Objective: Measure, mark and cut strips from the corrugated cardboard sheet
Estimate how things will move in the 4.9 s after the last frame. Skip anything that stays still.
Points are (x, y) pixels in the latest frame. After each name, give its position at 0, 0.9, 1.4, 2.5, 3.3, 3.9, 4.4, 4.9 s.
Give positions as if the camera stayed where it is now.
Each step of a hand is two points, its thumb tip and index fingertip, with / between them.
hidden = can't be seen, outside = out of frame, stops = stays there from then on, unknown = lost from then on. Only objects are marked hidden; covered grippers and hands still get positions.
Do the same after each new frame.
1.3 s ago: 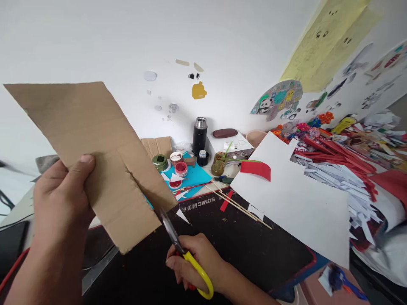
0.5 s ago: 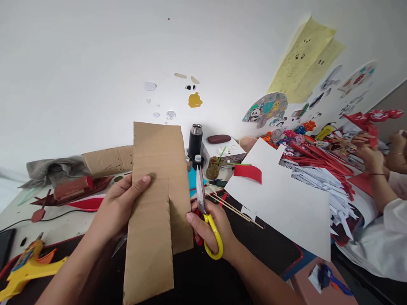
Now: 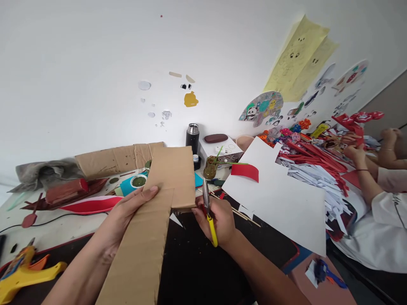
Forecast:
corrugated cardboard sheet: (156, 216) (169, 212) (119, 171) (130, 194) (135, 196) (147, 187) (146, 180) (148, 179)
scissors with yellow and red handles: (209, 213) (220, 194) (198, 223) (175, 243) (172, 231) (176, 224) (181, 224) (181, 224)
right hand: (193, 207)/(195, 210) (200, 194)/(205, 187) (194, 224)/(182, 224) (166, 273)/(158, 260) (158, 240)/(163, 247) (157, 223)/(158, 234) (162, 224)/(172, 235) (164, 221)/(171, 236)

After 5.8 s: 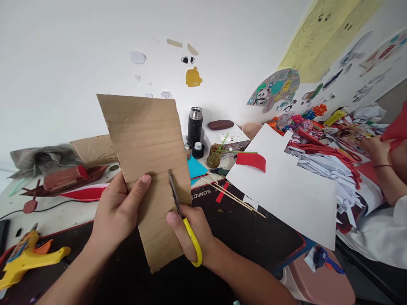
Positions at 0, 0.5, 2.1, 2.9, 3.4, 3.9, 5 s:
corrugated cardboard sheet: (149, 168) (151, 167) (115, 181) (80, 169) (100, 180) hidden (115, 184)
scissors with yellow and red handles: (183, 219) (183, 220) (230, 198) (178, 221) (163, 222) (167, 221) (168, 223)
left hand: (153, 171)/(146, 174) (154, 171)/(148, 172) (70, 199)/(70, 191) (51, 204)/(52, 192) (67, 210)/(76, 205) unknown
right hand: (164, 213)/(168, 228) (165, 215)/(168, 228) (216, 191)/(218, 202) (164, 224)/(159, 222) (138, 232)/(145, 223) (142, 228)/(148, 222) (147, 224)/(157, 231)

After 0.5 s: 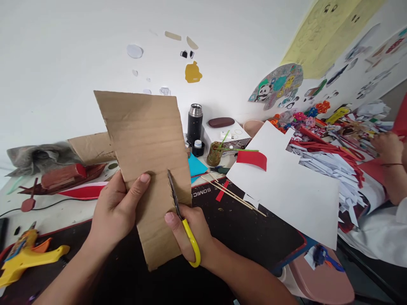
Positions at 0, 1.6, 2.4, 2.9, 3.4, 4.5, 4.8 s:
corrugated cardboard sheet: (149, 165) (111, 180) (75, 168) (96, 179) hidden (112, 183) (114, 183)
scissors with yellow and red handles: (182, 219) (231, 198) (177, 220) (162, 222) (165, 221) stops
left hand: (151, 170)/(146, 171) (64, 199)/(66, 190) (43, 205)/(47, 191) (62, 210)/(72, 204) unknown
right hand: (164, 215)/(167, 228) (216, 190)/(218, 202) (163, 224)/(158, 221) (136, 231)/(144, 222) (140, 228)/(146, 221) (146, 224)/(156, 230) (149, 221)/(161, 231)

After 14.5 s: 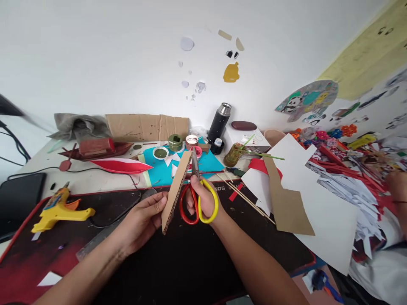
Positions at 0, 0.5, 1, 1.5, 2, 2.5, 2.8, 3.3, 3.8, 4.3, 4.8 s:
rectangular cardboard strip: (176, 191) (180, 199) (177, 197) (174, 205) (174, 204) (174, 205) (173, 204) (173, 198) (175, 199) (176, 197) (100, 145)
scissors with yellow and red handles: (198, 186) (201, 182) (199, 186) (196, 198) (190, 198) (190, 198) (189, 198) (198, 190) (204, 186) (205, 186) (188, 199)
left hand: (171, 201)/(172, 201) (171, 203)/(177, 201) (175, 202)/(178, 200) (174, 205)/(179, 203) (180, 209)/(180, 199) (182, 214)/(182, 201) (180, 212)/(183, 199) (168, 201)/(173, 202) (175, 205)/(176, 205) (176, 213)/(172, 211) (116, 168)/(106, 158)
right hand: (192, 173)/(192, 201) (187, 174)/(187, 184) (186, 178)/(187, 191) (182, 188)/(180, 204) (174, 190)/(179, 201) (171, 193)/(179, 201) (172, 192)/(178, 199) (180, 184)/(187, 193) (190, 178)/(193, 185) (193, 177)/(193, 183) (167, 201)/(173, 194)

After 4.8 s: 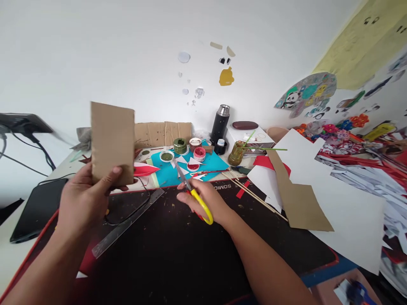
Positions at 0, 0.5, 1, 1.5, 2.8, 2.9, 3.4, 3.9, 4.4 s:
rectangular cardboard strip: (113, 145) (120, 152) (173, 174) (182, 167) (187, 179) (185, 171) (193, 163) (191, 166) (179, 169)
scissors with yellow and red handles: (193, 193) (191, 209) (216, 203) (230, 204) stops
red and white paper boat shape: (145, 170) (145, 170) (145, 170) (145, 170) (157, 183) (159, 183) (157, 180) (170, 184) (170, 184)
left hand: (126, 164)/(118, 159) (130, 167)/(124, 165) (166, 191)/(165, 191) (143, 179)/(147, 181) (147, 189)/(152, 190) (148, 187)/(153, 187) (150, 185)/(152, 187) (167, 178)/(168, 186) (153, 163)/(150, 175)
right hand: (173, 196)/(179, 191) (178, 216)/(188, 203) (214, 199)/(210, 192) (182, 164)/(193, 179) (184, 177)/(183, 173) (183, 175)/(183, 178) (196, 163)/(199, 176) (196, 163)/(201, 178) (202, 159)/(203, 175)

